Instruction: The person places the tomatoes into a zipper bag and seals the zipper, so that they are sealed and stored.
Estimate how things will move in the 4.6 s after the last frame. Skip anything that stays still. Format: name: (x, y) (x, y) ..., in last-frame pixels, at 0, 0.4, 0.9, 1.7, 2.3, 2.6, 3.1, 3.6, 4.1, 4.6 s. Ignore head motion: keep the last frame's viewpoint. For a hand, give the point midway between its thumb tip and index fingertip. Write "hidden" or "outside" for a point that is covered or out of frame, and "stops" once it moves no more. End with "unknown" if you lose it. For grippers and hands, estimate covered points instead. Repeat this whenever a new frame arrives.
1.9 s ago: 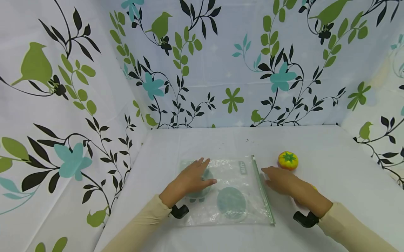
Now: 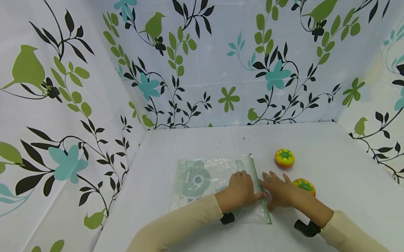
left hand: (252, 188) (250, 188) (242, 188) (230, 188) (228, 187) (227, 186) (227, 184) stops
right hand: (259, 195) (258, 195) (256, 195) (257, 195) (256, 184) (264, 165) (284, 155) (284, 159) (283, 159) (281, 159)

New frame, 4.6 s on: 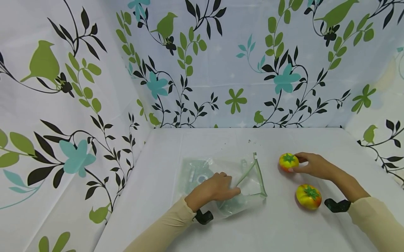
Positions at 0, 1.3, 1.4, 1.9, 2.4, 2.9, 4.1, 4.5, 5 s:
yellow-red tomato: (288, 162) (259, 179) (257, 179) (252, 181) (248, 179) (243, 176) (239, 167) stops
right hand: (287, 163) (257, 180) (256, 180) (248, 181) (250, 184) (245, 186) (240, 182) (242, 184) (266, 175)

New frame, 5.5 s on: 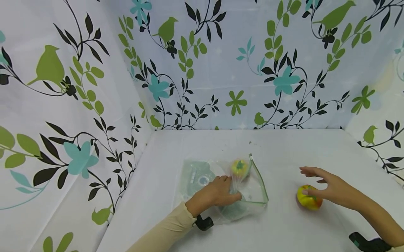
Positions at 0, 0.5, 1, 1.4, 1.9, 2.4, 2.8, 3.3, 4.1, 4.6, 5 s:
yellow-red tomato: (309, 197) (310, 198) (309, 197) (308, 197) (309, 198) (306, 195) (295, 189) (276, 183) (255, 185) (250, 188) (249, 188)
right hand: (297, 179) (308, 192) (307, 195) (307, 196) (307, 198) (304, 195) (293, 190) (273, 183) (253, 186) (249, 188) (248, 188)

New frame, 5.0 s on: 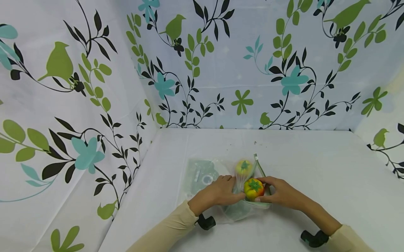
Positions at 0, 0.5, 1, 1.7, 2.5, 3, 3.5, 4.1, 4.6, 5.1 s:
clear zipper bag with green seal: (224, 190) (224, 190) (225, 191) (226, 192) (226, 193) (225, 197) (231, 200) (234, 201) stops
yellow-red tomato: (244, 168) (244, 168) (244, 168) (244, 168) (244, 169) (236, 168) (231, 169) (229, 171) (226, 179) (227, 182)
yellow-red tomato: (254, 189) (254, 190) (255, 190) (255, 190) (254, 189) (253, 182) (254, 176) (253, 174) (249, 182) (248, 183)
left hand: (237, 185) (238, 184) (237, 184) (245, 155) (247, 156) (234, 150) (220, 151) (213, 152) (205, 156) (204, 159)
right hand: (252, 189) (259, 187) (266, 198) (270, 219) (264, 213) (271, 201) (278, 188) (280, 181) (279, 174) (276, 166)

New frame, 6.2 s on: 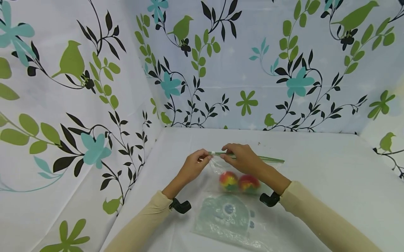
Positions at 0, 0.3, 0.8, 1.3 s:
right hand: (219, 154) (209, 154) stops

